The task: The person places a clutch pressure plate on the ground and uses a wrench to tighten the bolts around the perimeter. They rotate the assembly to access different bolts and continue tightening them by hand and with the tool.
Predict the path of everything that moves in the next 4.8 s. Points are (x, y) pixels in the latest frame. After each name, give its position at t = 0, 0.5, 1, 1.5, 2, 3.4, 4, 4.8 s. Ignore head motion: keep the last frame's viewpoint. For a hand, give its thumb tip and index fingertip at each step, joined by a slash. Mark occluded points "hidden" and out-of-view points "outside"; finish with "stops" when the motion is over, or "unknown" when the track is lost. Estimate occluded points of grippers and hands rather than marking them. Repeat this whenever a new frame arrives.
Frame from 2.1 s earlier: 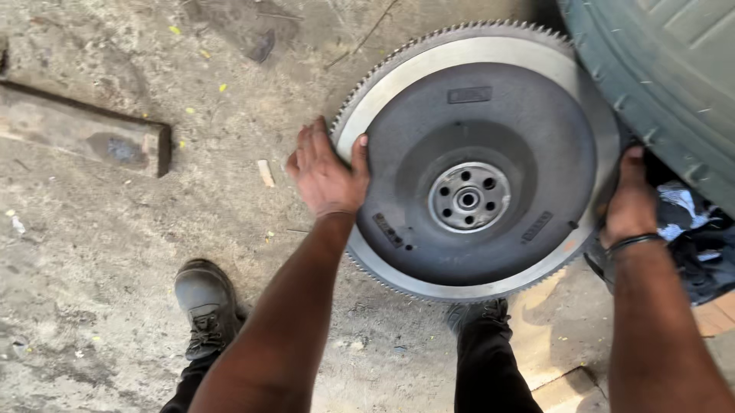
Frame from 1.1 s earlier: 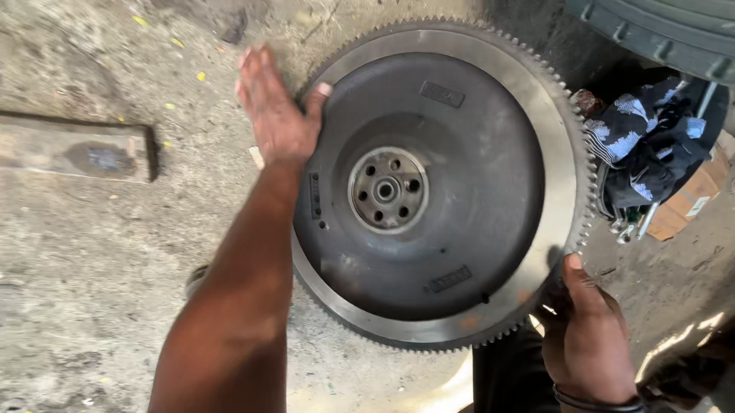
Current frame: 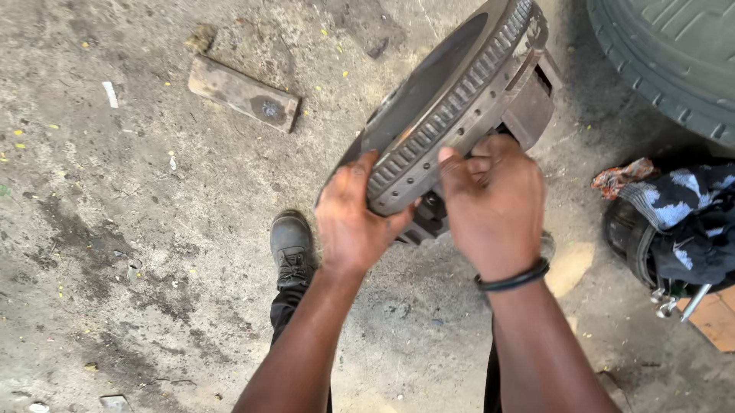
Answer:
clutch pressure plate and flywheel assembly: (454, 115) (454, 105) (434, 117) (416, 121) (395, 143) (379, 194) (402, 189) (402, 176)
left hand: (406, 198)/(369, 151) (430, 207)/(383, 165) (430, 242)/(376, 216) (419, 241)/(398, 231) (445, 254)/(435, 244) (286, 278)/(317, 259) (355, 280)/(378, 251) (369, 255)/(379, 236)
right hand: (455, 158)/(463, 160) (443, 149)/(475, 140) (421, 208)/(439, 194) (391, 250)/(432, 221) (386, 264)/(420, 213) (405, 288)/(388, 264) (506, 271)/(478, 274) (463, 238)/(444, 228)

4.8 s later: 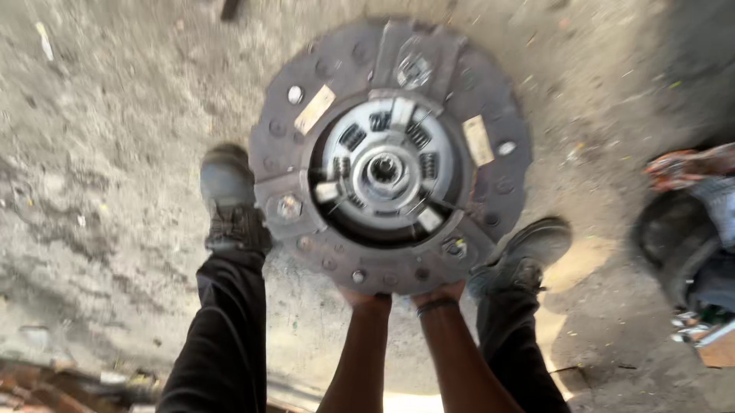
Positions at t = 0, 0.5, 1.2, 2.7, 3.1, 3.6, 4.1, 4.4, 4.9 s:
clutch pressure plate and flywheel assembly: (388, 161) (387, 160) (367, 148) (394, 150) (398, 154) (396, 144) (377, 167) (373, 210) (373, 210)
left hand: (330, 264)/(350, 238) (333, 249)/(350, 228) (249, 240)/(253, 246) (299, 110)/(262, 113) (301, 91)/(258, 99) (277, 67)/(225, 63) (303, 139)/(190, 48) (366, 239)/(349, 162) (379, 288)/(397, 221)
right hand: (461, 254)/(438, 235) (441, 223)/(416, 210) (485, 236)/(460, 240) (530, 174)/(514, 192) (539, 151)/(532, 173) (545, 187)/(526, 195) (437, 230)/(437, 229) (392, 262)/(403, 266) (377, 252)/(390, 253)

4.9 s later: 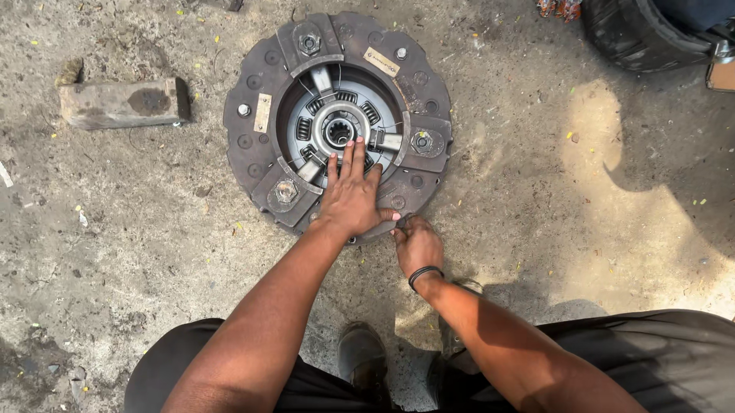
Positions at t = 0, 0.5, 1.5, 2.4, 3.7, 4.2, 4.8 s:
left hand: (399, 222)/(377, 166) (399, 219)/(376, 172) (369, 203)/(338, 197) (386, 191)/(361, 143) stops
right hand: (396, 231)/(407, 227) (401, 226)/(412, 225) (403, 185)/(430, 192) (456, 136)/(460, 141) (461, 139)/(457, 141) (460, 139)/(464, 143) (457, 138)/(454, 136)

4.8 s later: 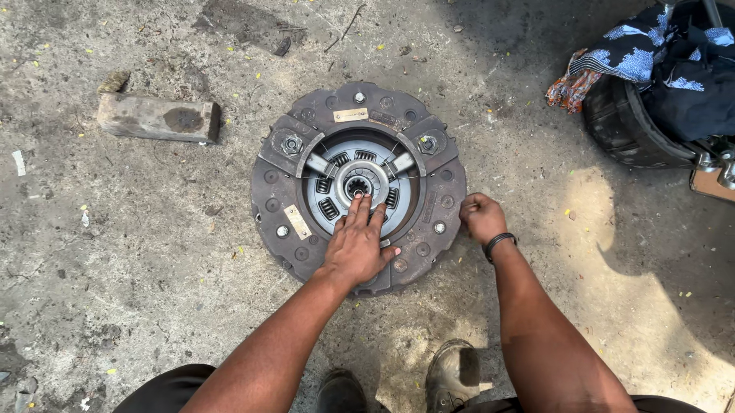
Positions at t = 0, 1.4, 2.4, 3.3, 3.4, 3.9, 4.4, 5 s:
right hand: (464, 212)/(461, 209) (463, 208)/(465, 219) (463, 212)/(462, 227) (465, 209)/(466, 222) (459, 213)/(459, 220) (462, 209)/(463, 211) (461, 211)/(459, 218) (462, 214)/(461, 212)

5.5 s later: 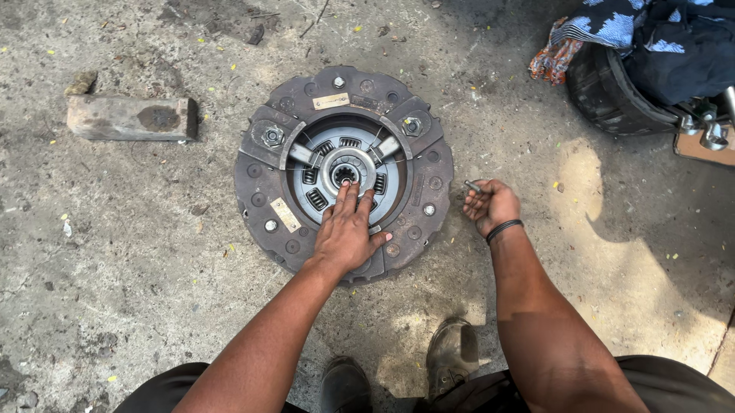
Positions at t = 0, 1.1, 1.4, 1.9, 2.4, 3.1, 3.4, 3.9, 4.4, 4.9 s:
small steel bolt: (472, 186) hidden hidden hidden hidden hidden hidden hidden (374, 188) (365, 191)
left hand: (391, 239)/(368, 189) (391, 238)/(368, 190) (391, 240)/(368, 190) (391, 241)/(369, 191) (390, 240)/(368, 190) (390, 241)/(368, 191) (390, 241)/(369, 191) (390, 243)/(368, 190) (371, 195)/(377, 185) (350, 187)/(355, 187)
right hand: (486, 187)/(476, 183) (451, 197)/(449, 191) (456, 199)/(449, 192) (452, 198)/(449, 194) (452, 197)/(454, 201) (455, 203)/(450, 193) (455, 198)/(449, 194) (465, 187)/(466, 186) (378, 188)/(384, 186) (378, 188)/(370, 183)

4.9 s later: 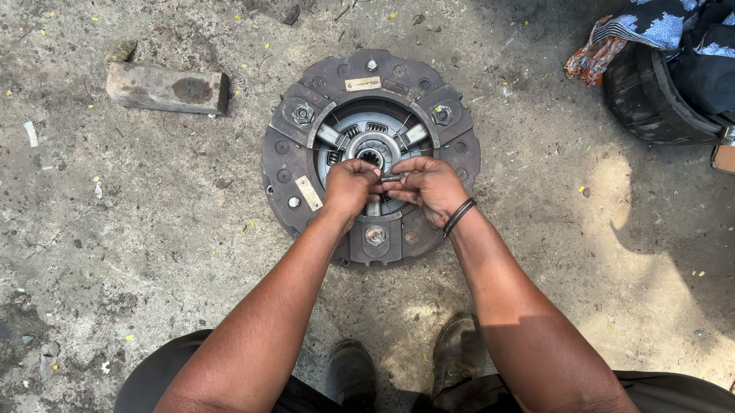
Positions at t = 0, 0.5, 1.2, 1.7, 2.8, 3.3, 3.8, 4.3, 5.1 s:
small steel bolt: (390, 178) (378, 174) (385, 171) (373, 162) hidden (394, 202) stops
left hand: (375, 172)/(380, 173) (367, 165)/(371, 167) (386, 171)/(387, 168) (384, 164)/(390, 161) (379, 210)/(370, 205) (390, 216)/(391, 206) stops
right hand: (404, 176)/(396, 169) (391, 173)/(390, 169) (394, 173)/(392, 162) (416, 155)/(418, 148) (460, 175)/(489, 167) (499, 133)/(499, 138) (466, 222)/(473, 215) (467, 223)/(472, 218) (466, 226)/(473, 224)

